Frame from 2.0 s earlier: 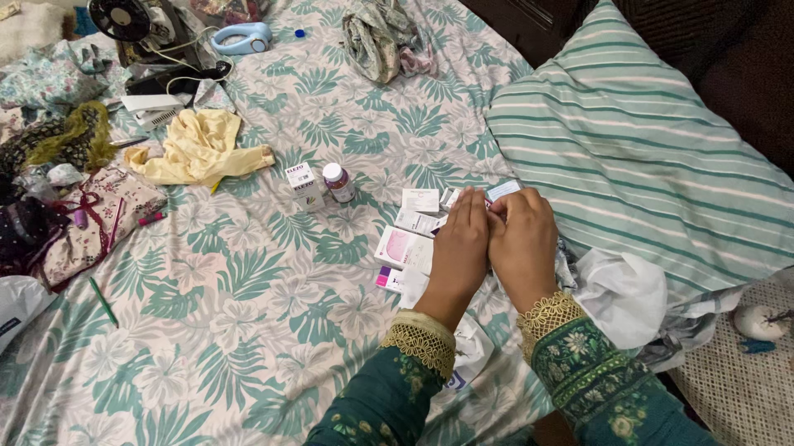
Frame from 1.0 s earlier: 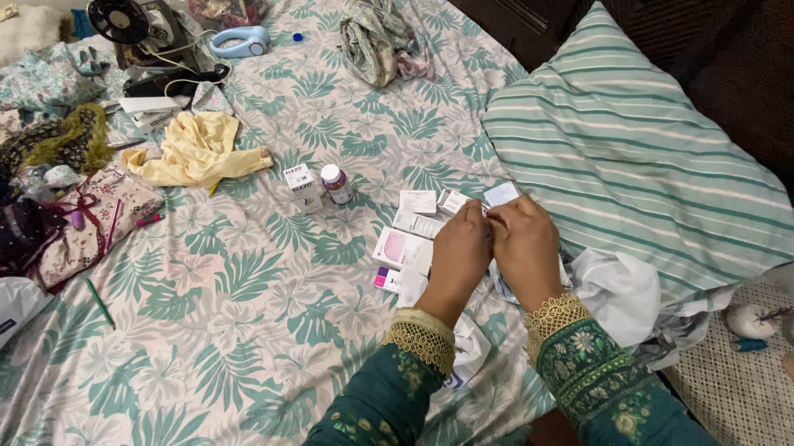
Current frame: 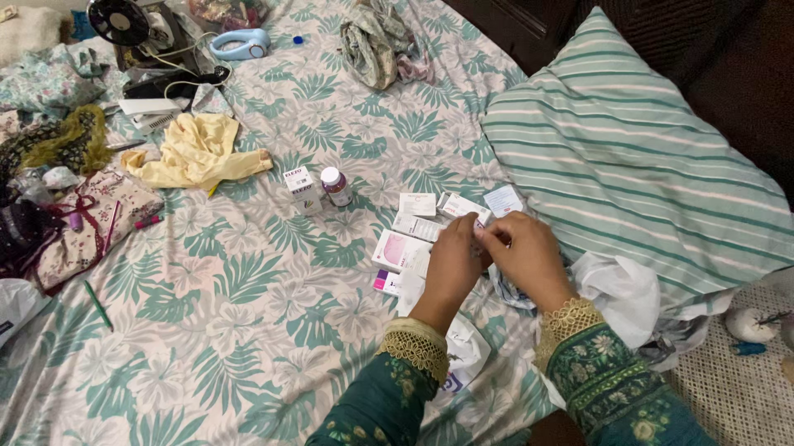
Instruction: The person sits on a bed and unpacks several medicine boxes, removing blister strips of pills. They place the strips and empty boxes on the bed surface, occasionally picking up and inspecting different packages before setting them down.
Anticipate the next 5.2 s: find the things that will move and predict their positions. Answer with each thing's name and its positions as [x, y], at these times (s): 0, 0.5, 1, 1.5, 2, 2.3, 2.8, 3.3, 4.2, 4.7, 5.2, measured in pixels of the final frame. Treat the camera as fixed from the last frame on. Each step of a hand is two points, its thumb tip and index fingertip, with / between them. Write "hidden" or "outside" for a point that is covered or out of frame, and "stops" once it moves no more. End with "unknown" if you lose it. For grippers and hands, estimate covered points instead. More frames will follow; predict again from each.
white and purple Locyst medicine box: [479, 235] [472, 243] [467, 244] [465, 245] [479, 237] [475, 238] [465, 231] [467, 223] [465, 218] [493, 248] [474, 265]
left hand: [488, 251]/[475, 214] [483, 265]/[480, 216] [487, 271]/[493, 224] [493, 267]/[494, 223] [486, 266]/[484, 214] [484, 264]/[481, 214] [491, 255]/[496, 206] [500, 245]/[510, 200] [508, 247]/[516, 202] [504, 259]/[501, 212] [517, 254]/[495, 217]
right hand: [479, 234]/[487, 237] [490, 241]/[493, 233] [496, 254]/[499, 244] [498, 242]/[506, 237] [487, 243]/[494, 210] [503, 235]/[492, 230] [510, 235]/[507, 222] [515, 230]/[516, 217] [511, 227]/[512, 219] [537, 218]/[532, 221] [521, 218]/[521, 215]

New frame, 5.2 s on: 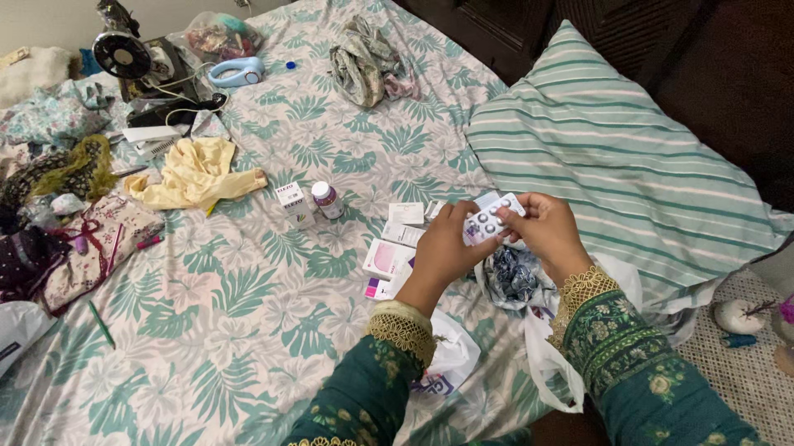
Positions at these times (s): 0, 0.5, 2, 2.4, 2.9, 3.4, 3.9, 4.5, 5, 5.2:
white and purple Locyst medicine box: [457, 256] [442, 273] [448, 282] [443, 281] [439, 280] [434, 279] [436, 273] [445, 275] [447, 269] [449, 267]
silver blister strip of pills: [493, 218] [476, 209] [481, 216] [495, 204] [495, 217] [507, 212] [503, 204] [517, 192] [514, 193] [510, 193]
silver blister strip of pills: hidden hidden hidden [488, 214] [500, 218] [489, 212] [478, 214] [461, 187] [448, 203] [465, 211]
left hand: [497, 243]/[474, 210] [474, 227]/[465, 219] [483, 245]/[478, 218] [490, 241]/[470, 194] [491, 248]/[471, 205] [459, 232]/[440, 218] [459, 220]/[465, 221] [446, 214]/[450, 196] [442, 211]/[434, 187] [451, 205]/[452, 196]
right hand: [499, 210]/[500, 207] [495, 216]/[490, 193] [475, 217]/[477, 199] [488, 194]/[495, 184] [489, 212]/[497, 205] [530, 203]/[528, 198] [523, 199]/[519, 191] [536, 188]/[530, 175] stops

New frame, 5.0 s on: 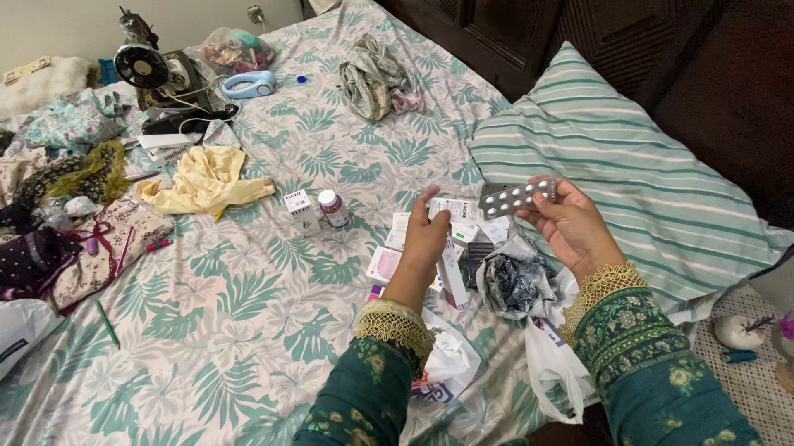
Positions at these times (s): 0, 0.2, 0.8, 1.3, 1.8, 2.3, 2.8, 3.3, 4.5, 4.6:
white and purple Locyst medicine box: [452, 273] [454, 271] [471, 272] [456, 264] [479, 269] [482, 276] [480, 284] [465, 292] [429, 278] [434, 266]
silver blister strip of pills: [519, 198] [515, 199] [502, 200] [549, 178] [497, 199] [492, 200] [496, 204] [503, 213] [506, 224] [516, 217]
silver blister strip of pills: [454, 208] [470, 216] [482, 216] [447, 206] [460, 208] [486, 197] [494, 209] [501, 219] [500, 233] [509, 227]
left hand: [448, 216]/[440, 193] [457, 210]/[457, 202] [455, 202]/[459, 208] [428, 214]/[420, 206] [452, 209]/[447, 202] [482, 209]/[475, 200] [482, 220]/[479, 206] [490, 233]/[462, 196] [509, 264]/[483, 221] [509, 266]/[475, 218]
right hand: [535, 193]/[530, 181] [536, 192]/[531, 182] [526, 197]/[528, 194] [563, 185]/[563, 178] [515, 201]/[517, 197] [512, 199]/[516, 185] [513, 201]/[506, 195] [515, 209]/[517, 188] [507, 222]/[501, 199] [522, 213]/[518, 189]

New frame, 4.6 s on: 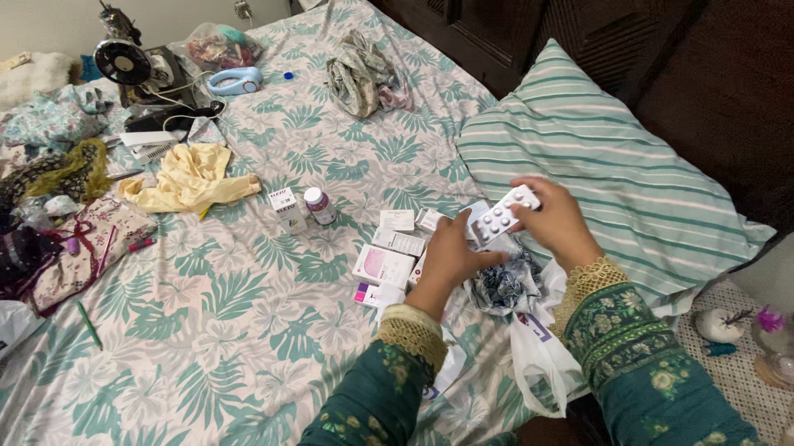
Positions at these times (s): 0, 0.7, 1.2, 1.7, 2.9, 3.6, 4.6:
white and purple Locyst medicine box: [424, 263] [477, 280] [484, 246] [474, 241] [448, 264] [455, 270] [445, 283]
silver blister strip of pills: [505, 213] [500, 208] [490, 202] [482, 195] [495, 204] [492, 211] [516, 214]
left hand: [499, 262]/[465, 214] [465, 228]/[471, 224] [445, 221]/[449, 223] [437, 204]/[466, 209] [446, 219]/[465, 229] [454, 217]/[472, 228] [454, 246]/[445, 236]
right hand: [511, 209]/[508, 185] [512, 202]/[510, 178] [501, 200]/[504, 176] [493, 196]/[495, 173] [509, 197]/[508, 175] [501, 204]/[492, 184] [531, 210]/[534, 198]

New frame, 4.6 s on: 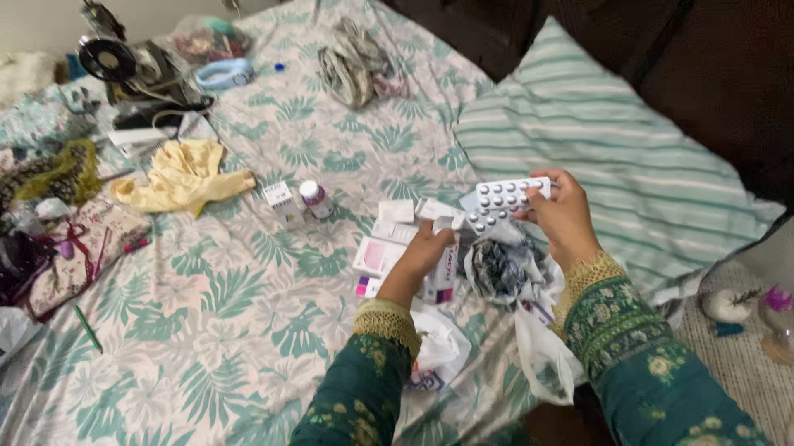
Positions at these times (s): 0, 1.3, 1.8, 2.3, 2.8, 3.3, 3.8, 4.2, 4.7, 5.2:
white and purple Locyst medicine box: [443, 268] [449, 295] [454, 284] [457, 277] [455, 280] [468, 266] [483, 265] [485, 265] [480, 253] [486, 256]
silver blister strip of pills: [512, 193] [491, 291] [508, 218] [490, 219] [481, 226] [487, 223] [497, 221] [496, 219] [484, 208] hidden
silver blister strip of pills: [491, 216] [480, 300] stops
left hand: [451, 230]/[441, 219] [451, 251]/[454, 262] [450, 232]/[469, 259] [453, 225]/[466, 239] [455, 232]/[467, 250] [464, 216]/[478, 227] [480, 213]/[491, 217] [479, 212]/[486, 215] [464, 205]/[486, 216] [470, 206]/[479, 203]
right hand: [528, 189]/[531, 176] [504, 288]/[507, 281] [524, 211]/[522, 196] [500, 208]/[494, 193] [491, 209]/[482, 197] [493, 211]/[481, 196] [503, 215]/[508, 208] [504, 217]/[507, 209] [492, 228]/[483, 206] [485, 236]/[493, 198]

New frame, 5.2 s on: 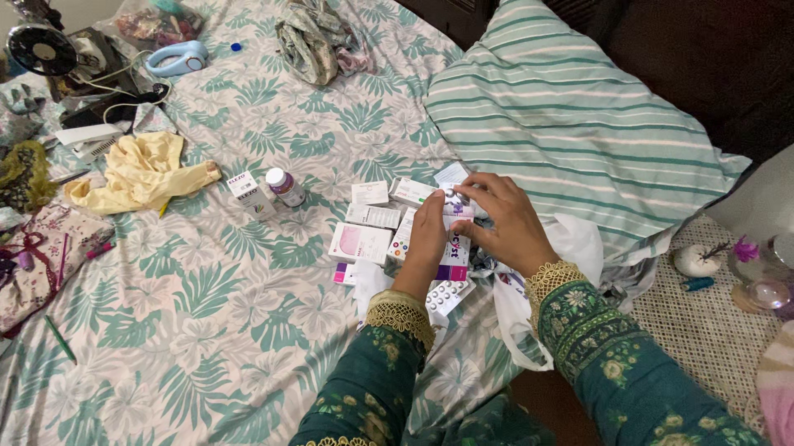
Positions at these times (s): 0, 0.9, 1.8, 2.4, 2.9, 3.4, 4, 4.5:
white and purple Locyst medicine box: [454, 247] [444, 255] [433, 269] [428, 284] [434, 284] [433, 277] [434, 276] [437, 269]
silver blister strip of pills: [448, 295] [448, 295] [448, 295] [454, 270] [461, 247] [470, 201] [457, 218] [451, 226]
left hand: [437, 195]/[446, 191] [429, 210]/[440, 209] [423, 227]/[432, 233] [422, 242]/[433, 245] [425, 244]/[437, 249] [422, 233]/[433, 237] [427, 225]/[442, 231] [436, 225]/[450, 231]
right hand: [449, 228]/[455, 188] [445, 217]/[466, 199] [471, 229]/[483, 229] [452, 290]/[469, 255] [467, 255]/[473, 248] [486, 205]/[496, 186] [472, 209]/[468, 195] [463, 224]/[457, 211]

